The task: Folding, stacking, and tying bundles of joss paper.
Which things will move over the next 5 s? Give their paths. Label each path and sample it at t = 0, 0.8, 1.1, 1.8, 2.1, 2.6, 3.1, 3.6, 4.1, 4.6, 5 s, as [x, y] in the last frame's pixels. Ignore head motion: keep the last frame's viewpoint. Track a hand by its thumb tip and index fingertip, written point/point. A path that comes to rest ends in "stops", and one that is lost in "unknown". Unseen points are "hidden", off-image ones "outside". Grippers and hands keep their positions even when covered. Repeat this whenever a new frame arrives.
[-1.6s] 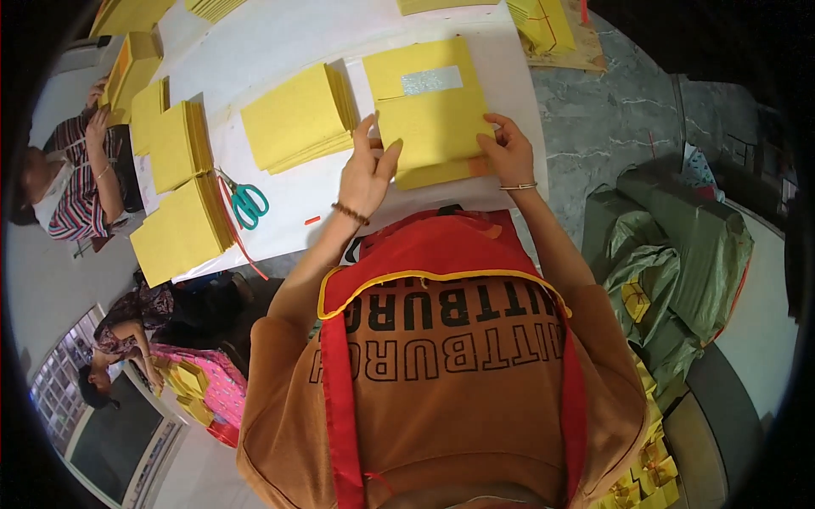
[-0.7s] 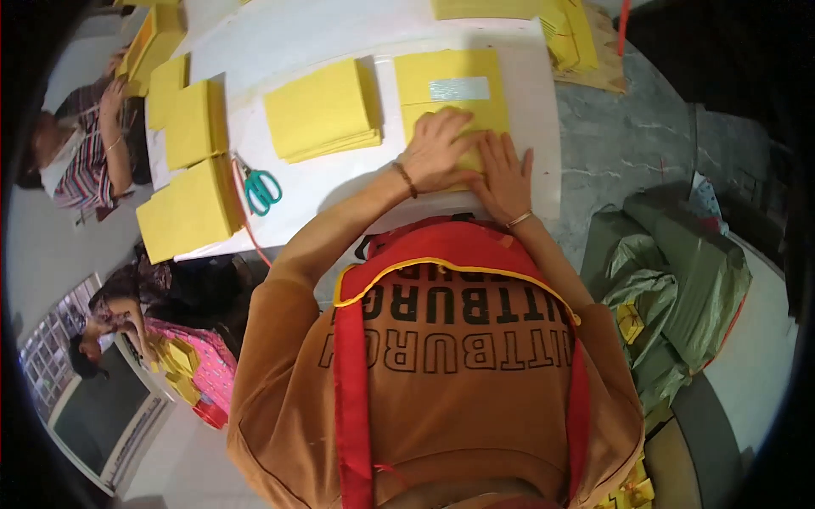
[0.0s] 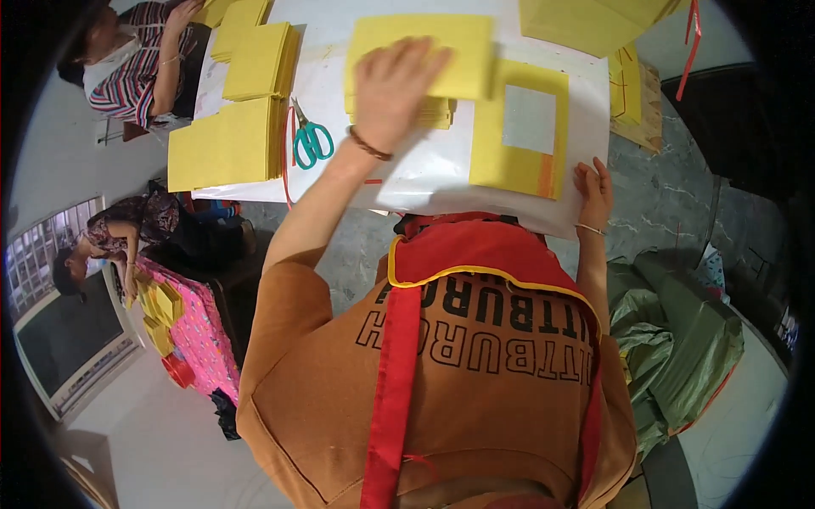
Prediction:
yellow joss paper sheaf: [422, 56] [398, 83] [397, 77] stops
yellow joss paper sheaf: [520, 129] [520, 129] [520, 129] [520, 129] [520, 129] [520, 129] [516, 120] stops
left hand: [419, 86]/[448, 50] [401, 120]/[420, 83] [402, 118]/[422, 74] [483, 179]/[501, 163] [491, 186]/[501, 173] [497, 191]/[501, 184] [502, 170]/[497, 166] [503, 160]/[498, 156] [496, 144]/[492, 146] stops
right hand: [591, 171]/[593, 159] [581, 168]/[583, 156] [577, 167]/[577, 153] [568, 165]/[573, 152] [551, 175]/[558, 155] [554, 178]/[556, 169] [555, 172]/[551, 164] [557, 161]/[552, 156] [565, 165]/[559, 155] [552, 171]/[556, 152] [553, 174]/[555, 153]

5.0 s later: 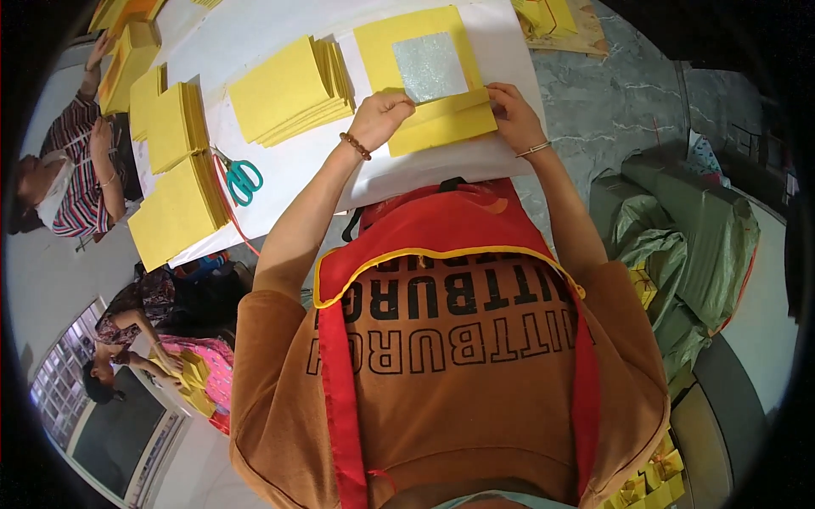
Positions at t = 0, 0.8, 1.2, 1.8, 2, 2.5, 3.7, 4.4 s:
yellow joss paper sheaf: [420, 71] [427, 78] [437, 121] [434, 116] [428, 117] [429, 118] [430, 109] [287, 89]
left hand: [409, 108]/[410, 112] [379, 132]/[401, 103] [397, 152]/[402, 141] [396, 126]/[391, 124] [388, 132]/[383, 128] [452, 144]/[446, 104] [444, 140]/[451, 109] [286, 116]/[295, 82]
right hand: [486, 113]/[480, 91] [489, 117]/[479, 96] [483, 158]/[476, 141] [472, 123]/[476, 94] [470, 122]/[473, 98] [468, 123]/[470, 99] [511, 88]/[489, 84] [495, 99]/[488, 87]

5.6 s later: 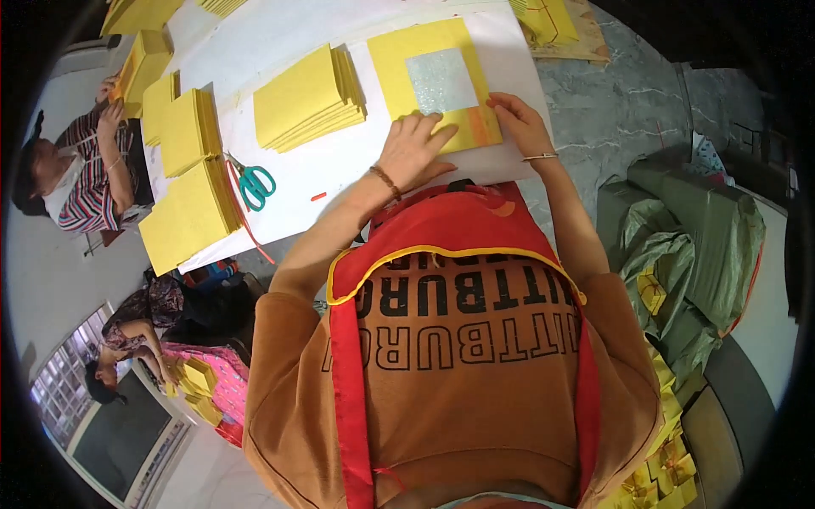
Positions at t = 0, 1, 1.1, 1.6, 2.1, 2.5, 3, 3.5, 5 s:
yellow joss paper sheaf: [433, 87] [431, 80] [432, 81] [432, 80] [444, 122] [450, 115] [447, 113] [446, 111] [278, 63]
left hand: [445, 156]/[453, 126] [438, 121]/[436, 123] [437, 119]/[435, 121] [414, 139]/[416, 115] [407, 168]/[415, 155] [409, 126]/[400, 129] [407, 122]/[395, 121] [440, 123]/[433, 94] [298, 90]/[293, 53]
right hand: [497, 108]/[490, 96] [498, 101]/[491, 94] [498, 102]/[490, 96] [486, 117]/[490, 106] [500, 159]/[492, 143] [487, 125]/[496, 98] [484, 122]/[488, 98] [484, 120]/[489, 98] [504, 124]/[503, 99]

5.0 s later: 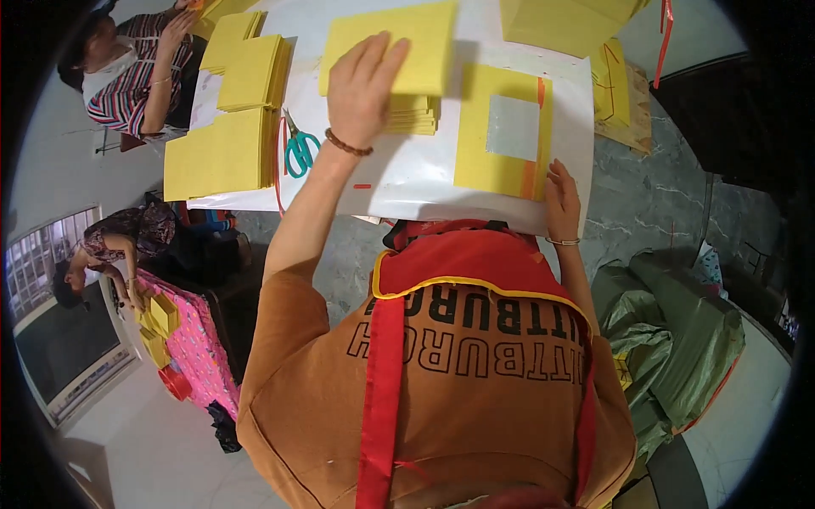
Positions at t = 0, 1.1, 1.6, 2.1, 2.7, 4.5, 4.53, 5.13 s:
yellow joss paper sheaf: [391, 50] [372, 76] stops
left hand: [392, 83]/[408, 47] [480, 188]/[502, 153] [491, 174]/[493, 169] [484, 182]/[491, 179] [482, 188]/[493, 181] [490, 164]/[488, 164] [489, 163]/[488, 164] [475, 174]/[488, 139]
right hand: [550, 183]/[556, 161] [548, 169]/[546, 157] [549, 164]/[546, 152] [552, 163]/[550, 149] [549, 162]/[548, 149] [536, 171]/[541, 150] [533, 172]/[540, 149] [537, 175]/[537, 157]

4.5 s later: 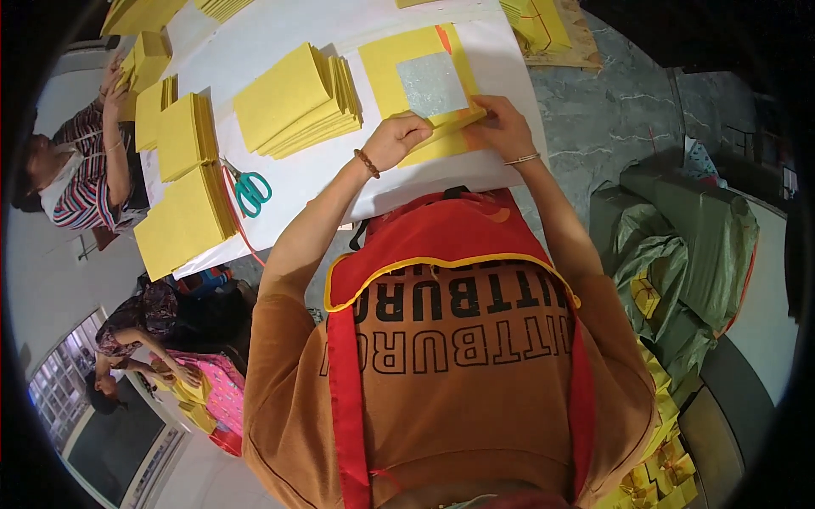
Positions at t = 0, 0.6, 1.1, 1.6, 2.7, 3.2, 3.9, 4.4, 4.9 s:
yellow joss paper sheaf: [420, 88] [426, 89] [444, 110] [450, 116] [442, 108] stops
left hand: [427, 133]/[427, 134] [414, 149]/[413, 110] [424, 154]/[426, 129] [416, 141]/[410, 132] [413, 116]/[403, 113] [411, 122]/[391, 105] [455, 139]/[460, 103] [422, 117]/[422, 82] [437, 134]/[450, 106]
right hand: [476, 125]/[475, 100] [482, 127]/[475, 109] [487, 156]/[486, 144] [490, 145]/[486, 136] [474, 109]/[481, 92] [471, 113]/[480, 97] [440, 124]/[446, 90] [427, 124]/[428, 95] [497, 85]/[507, 61]

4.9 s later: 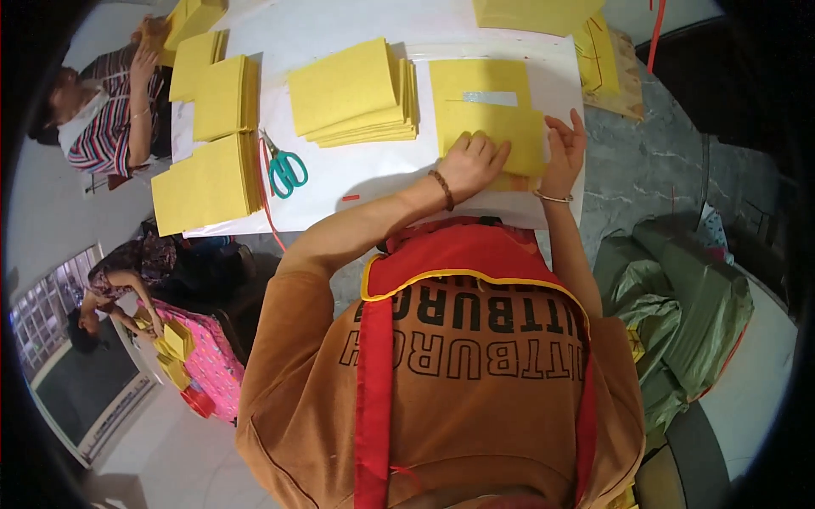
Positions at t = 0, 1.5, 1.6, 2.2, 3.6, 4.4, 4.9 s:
yellow joss paper sheaf: [493, 140] [347, 86] stops
yellow joss paper sheaf: [480, 87] [480, 87] [480, 87] [490, 135] stops
left hand: [486, 164]/[506, 141] [476, 194]/[498, 165] [474, 192]/[496, 164] [465, 165]/[485, 135] [464, 154]/[453, 137] [457, 144]/[447, 119] [452, 142]/[437, 107]
right hand: [555, 132]/[570, 112] [538, 137]/[531, 122] [538, 137]/[528, 124] [526, 165]/[527, 146] [524, 157]/[532, 132] [522, 150]/[533, 126] [521, 149]/[532, 125]

